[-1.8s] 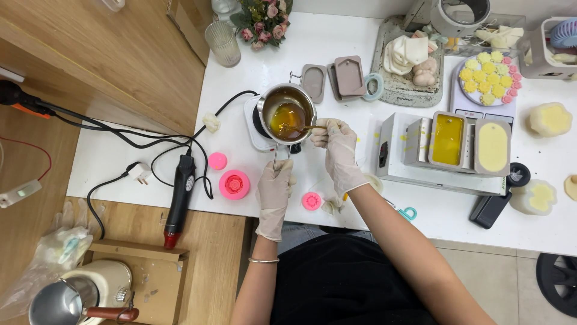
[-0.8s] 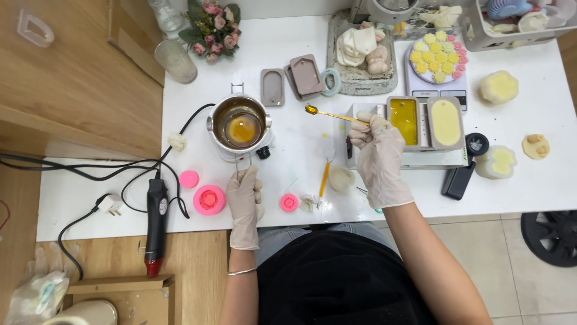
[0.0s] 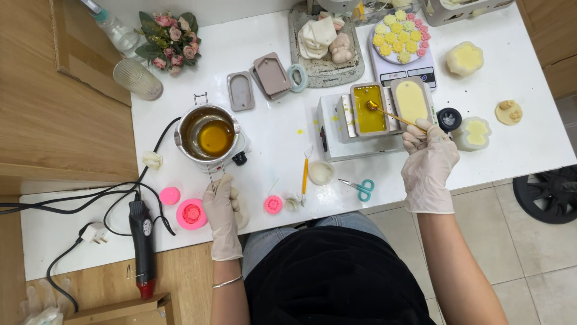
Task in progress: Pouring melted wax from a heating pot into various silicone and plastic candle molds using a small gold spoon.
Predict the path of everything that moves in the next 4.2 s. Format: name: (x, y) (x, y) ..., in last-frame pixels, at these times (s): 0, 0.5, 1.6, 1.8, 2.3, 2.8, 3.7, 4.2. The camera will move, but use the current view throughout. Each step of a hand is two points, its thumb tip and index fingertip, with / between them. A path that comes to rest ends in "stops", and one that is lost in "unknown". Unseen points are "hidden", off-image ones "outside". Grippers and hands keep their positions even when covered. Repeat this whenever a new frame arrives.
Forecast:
small gold spoon: (397, 117) (397, 117) (389, 109) (389, 108) (385, 110) (257, 134) (243, 136) (276, 110)
right hand: (433, 124)/(423, 121) (435, 130)/(420, 125) (422, 129)/(410, 121) (421, 127)/(410, 120) (419, 132)/(407, 123) (290, 133)/(278, 132) (260, 120)/(253, 127) (313, 95)/(301, 101)

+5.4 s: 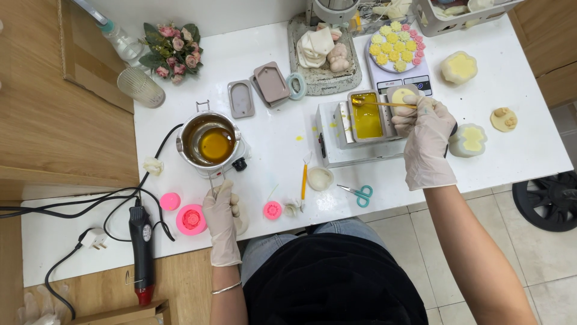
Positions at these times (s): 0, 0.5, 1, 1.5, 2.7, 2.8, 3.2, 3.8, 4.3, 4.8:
small gold spoon: (384, 104) (384, 112) (389, 113) (239, 147) (280, 109) (300, 104) (381, 106) (389, 109) (389, 119) (319, 115)
right hand: (425, 96)/(412, 101) (423, 102)/(411, 106) (431, 105)/(417, 108) (261, 132)/(252, 137) (312, 90)/(302, 96) (335, 85)/(325, 91) (415, 94)/(409, 100) (429, 94)/(417, 99) (428, 98)/(414, 107) (352, 98)/(344, 106)

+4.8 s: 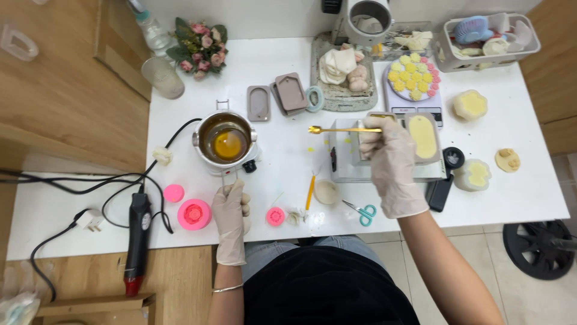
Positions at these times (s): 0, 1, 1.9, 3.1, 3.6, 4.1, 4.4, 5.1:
small gold spoon: (344, 130) (261, 136) (378, 116) (421, 131) (427, 127) (264, 137) (253, 138) (275, 122)
right hand: (379, 118)/(370, 124) (282, 114)/(272, 126) (418, 100)/(401, 107) (466, 114)/(446, 123) (468, 110)/(450, 119) (290, 114)/(279, 122) (268, 119)/(259, 128) (299, 97)/(288, 110)

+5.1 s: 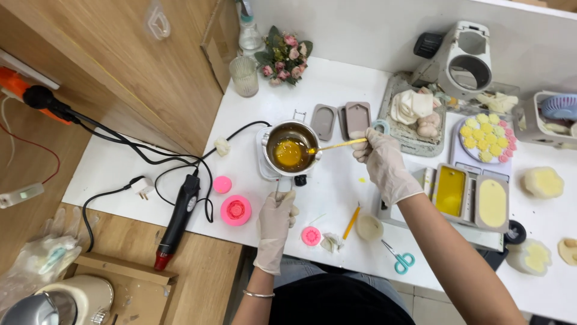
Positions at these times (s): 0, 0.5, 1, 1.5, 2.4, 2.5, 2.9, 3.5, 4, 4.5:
small gold spoon: (338, 145) (426, 160) (488, 196) (499, 197) (484, 189) (483, 188) (478, 192) (472, 186) (365, 149) (316, 153)
right hand: (369, 129)/(354, 138) (464, 150)/(447, 155) (544, 192)/(523, 196) (548, 180)/(524, 188) (495, 175)/(494, 179) (494, 174)/(493, 178) (493, 171)/(497, 179) (488, 162)/(490, 171) (403, 136)/(384, 141) (335, 135)/(324, 144)

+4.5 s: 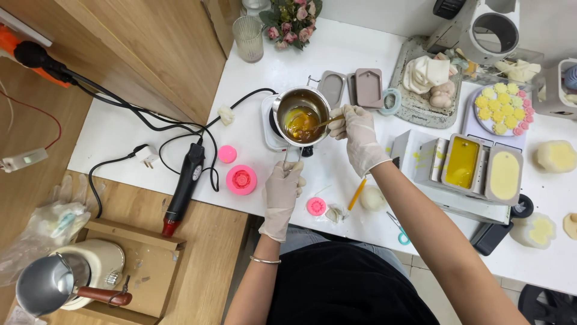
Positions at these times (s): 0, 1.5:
small gold spoon: (325, 123) (496, 170)
right hand: (346, 104)/(335, 114) (553, 163)/(529, 168)

